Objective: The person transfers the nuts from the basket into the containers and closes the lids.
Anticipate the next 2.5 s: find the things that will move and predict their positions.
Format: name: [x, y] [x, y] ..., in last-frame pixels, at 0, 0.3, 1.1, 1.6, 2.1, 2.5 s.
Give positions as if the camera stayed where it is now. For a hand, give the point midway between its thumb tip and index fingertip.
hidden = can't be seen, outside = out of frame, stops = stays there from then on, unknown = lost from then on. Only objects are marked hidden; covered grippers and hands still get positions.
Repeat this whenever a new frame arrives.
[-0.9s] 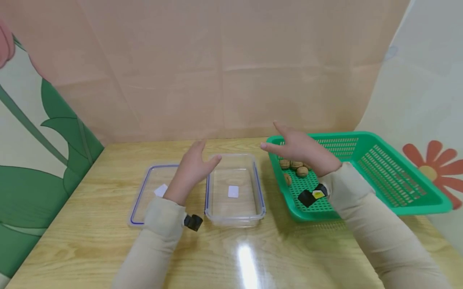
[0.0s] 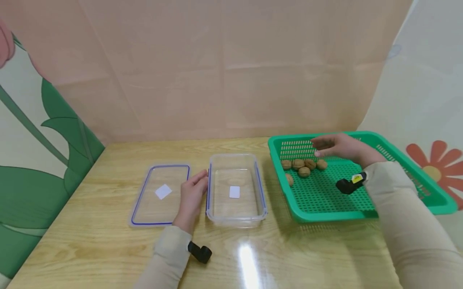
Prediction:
brown walnut: [322, 165] [322, 165] [322, 165] [321, 165] [325, 165] [321, 152]

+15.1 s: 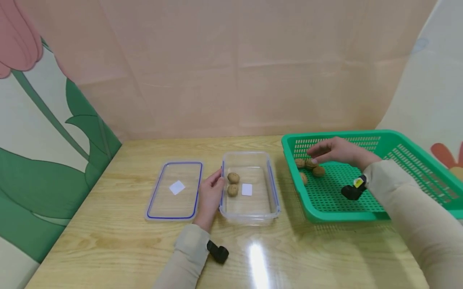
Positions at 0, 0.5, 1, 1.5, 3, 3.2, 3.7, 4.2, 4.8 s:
brown walnut: [319, 172] [319, 172] [317, 174] [317, 176] [313, 155] [310, 152] [296, 148] [278, 146] [254, 144]

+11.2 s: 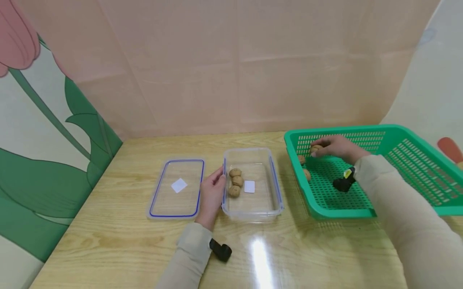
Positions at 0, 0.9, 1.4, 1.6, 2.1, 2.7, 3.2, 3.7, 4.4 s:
brown walnut: [316, 149] [309, 136] [296, 131] [291, 129] [269, 140] [248, 153] [239, 168] [234, 175] [235, 181]
right hand: [319, 149] [314, 135] [301, 129] [296, 127] [275, 137] [252, 151] [243, 167] [238, 175] [240, 162]

